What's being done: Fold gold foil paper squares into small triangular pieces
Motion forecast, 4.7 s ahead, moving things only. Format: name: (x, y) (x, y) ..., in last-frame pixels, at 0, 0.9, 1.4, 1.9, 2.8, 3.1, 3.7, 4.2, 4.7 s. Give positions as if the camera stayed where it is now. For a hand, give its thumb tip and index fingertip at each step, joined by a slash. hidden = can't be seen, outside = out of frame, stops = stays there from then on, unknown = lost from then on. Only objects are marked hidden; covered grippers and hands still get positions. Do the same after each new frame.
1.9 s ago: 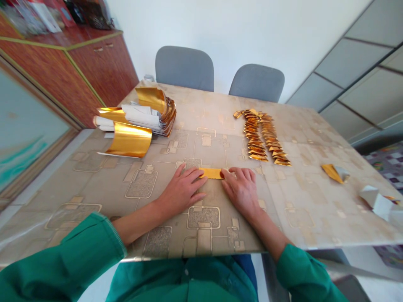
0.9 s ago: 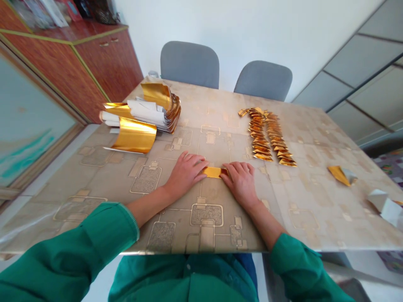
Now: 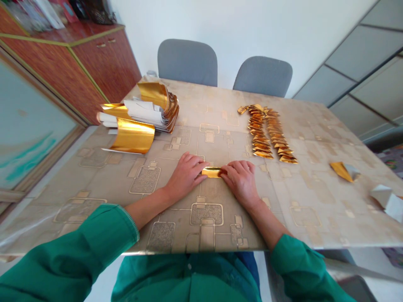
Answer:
left hand: (207, 174)/(210, 166) (207, 186)/(205, 184) (205, 179)/(202, 181) (204, 178)/(200, 180) (213, 193)/(216, 182) (214, 199)/(217, 182) (206, 197)/(208, 184) (205, 198)/(208, 184) (203, 192)/(207, 184)
right hand: (221, 172)/(221, 170) (222, 183)/(222, 184) (222, 177)/(224, 180) (223, 176)/(226, 181) (224, 176)/(227, 176) (225, 178)/(222, 178) (223, 193)/(220, 179) (218, 176)/(221, 178) (228, 176)/(225, 176)

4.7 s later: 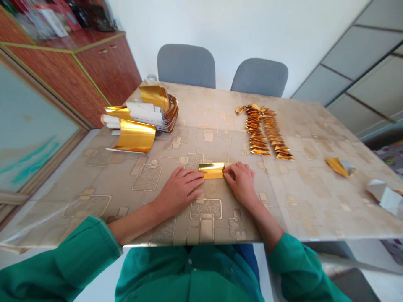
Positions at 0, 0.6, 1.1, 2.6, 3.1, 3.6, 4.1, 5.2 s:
left hand: (202, 188)/(206, 180) (204, 174)/(204, 177) (207, 182)/(207, 180) (209, 186)/(212, 180) (207, 187)/(211, 179) (205, 180)/(205, 181) (206, 173)/(202, 173) (205, 171)/(208, 165)
right hand: (227, 173)/(224, 174) (220, 166)/(219, 168) (221, 172)/(220, 171) (230, 173)/(218, 175) (229, 176)/(218, 177) (238, 174)/(225, 176) (221, 170)/(224, 172) (222, 169)/(220, 166)

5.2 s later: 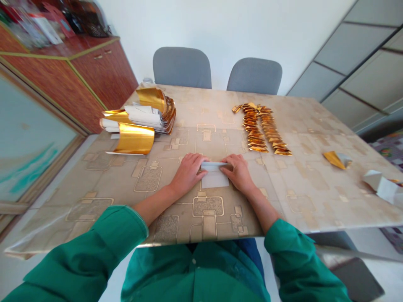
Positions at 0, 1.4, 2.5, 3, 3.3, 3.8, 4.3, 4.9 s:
left hand: (205, 170)/(208, 164) (205, 176)/(210, 173) (214, 182)/(214, 178) (211, 179)/(215, 181) (214, 179)/(214, 181) (211, 176)/(213, 181) (213, 173)/(212, 176) (216, 174)/(214, 174)
right hand: (222, 167)/(219, 165) (221, 171)/(219, 169) (219, 172)/(213, 171) (221, 171)/(216, 172) (217, 176)/(216, 178) (218, 176)/(215, 177) (218, 182)/(216, 179) (220, 178)/(221, 179)

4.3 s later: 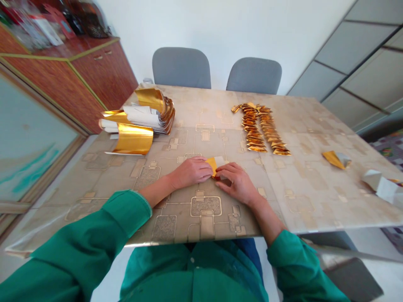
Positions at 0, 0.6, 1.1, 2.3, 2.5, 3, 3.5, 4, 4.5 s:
left hand: (211, 173)/(210, 176) (214, 174)/(212, 174) (214, 173)/(209, 173) (211, 175)/(216, 175) (207, 179)/(216, 177) (206, 181)/(216, 176) (204, 180)/(214, 176) (204, 179)/(212, 175) (214, 174)/(213, 175)
right hand: (216, 181)/(214, 179) (218, 178)/(220, 179) (219, 176)/(223, 179) (219, 175)/(218, 175) (219, 175)/(218, 175) (221, 183)/(215, 178) (223, 184)/(215, 178) (225, 183)/(216, 180) (227, 181)/(219, 181)

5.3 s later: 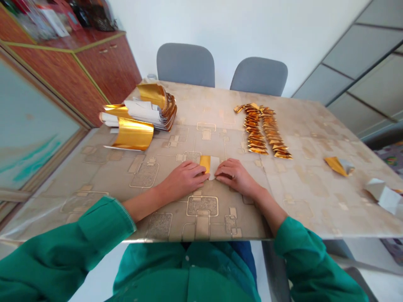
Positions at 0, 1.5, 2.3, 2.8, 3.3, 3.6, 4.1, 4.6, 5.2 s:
left hand: (204, 181)/(209, 177) (205, 190)/(210, 181) (201, 177)/(203, 175) (201, 171)/(200, 172) (200, 173)/(203, 169) (202, 179)/(201, 168) (201, 170)/(200, 169) (201, 181)/(199, 173) (202, 178)/(203, 173)
right hand: (215, 177)/(215, 178) (216, 170)/(218, 164) (217, 172)/(212, 168) (215, 178)/(212, 174) (218, 176)/(213, 170) (210, 180)/(208, 172) (207, 178)/(208, 172) (208, 179)/(209, 179) (207, 177)/(210, 178)

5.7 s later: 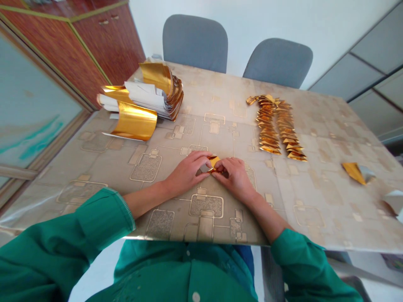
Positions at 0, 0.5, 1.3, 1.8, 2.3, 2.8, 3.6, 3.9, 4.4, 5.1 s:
left hand: (210, 173)/(211, 169) (210, 170)/(210, 169) (207, 176)/(211, 174) (205, 185)/(206, 176) (204, 183)/(204, 176) (212, 171)/(213, 169) (208, 171)/(209, 171) (206, 181)/(210, 177) (206, 181)/(211, 178) (208, 183)/(217, 175)
right hand: (212, 172)/(217, 172) (214, 171)/(217, 173) (217, 172)/(217, 174) (218, 173)/(217, 174) (215, 172)/(216, 174) (215, 169)/(216, 170) (217, 175)/(215, 176) (216, 177)/(213, 179) (219, 172)/(217, 173) (214, 167)/(215, 167)

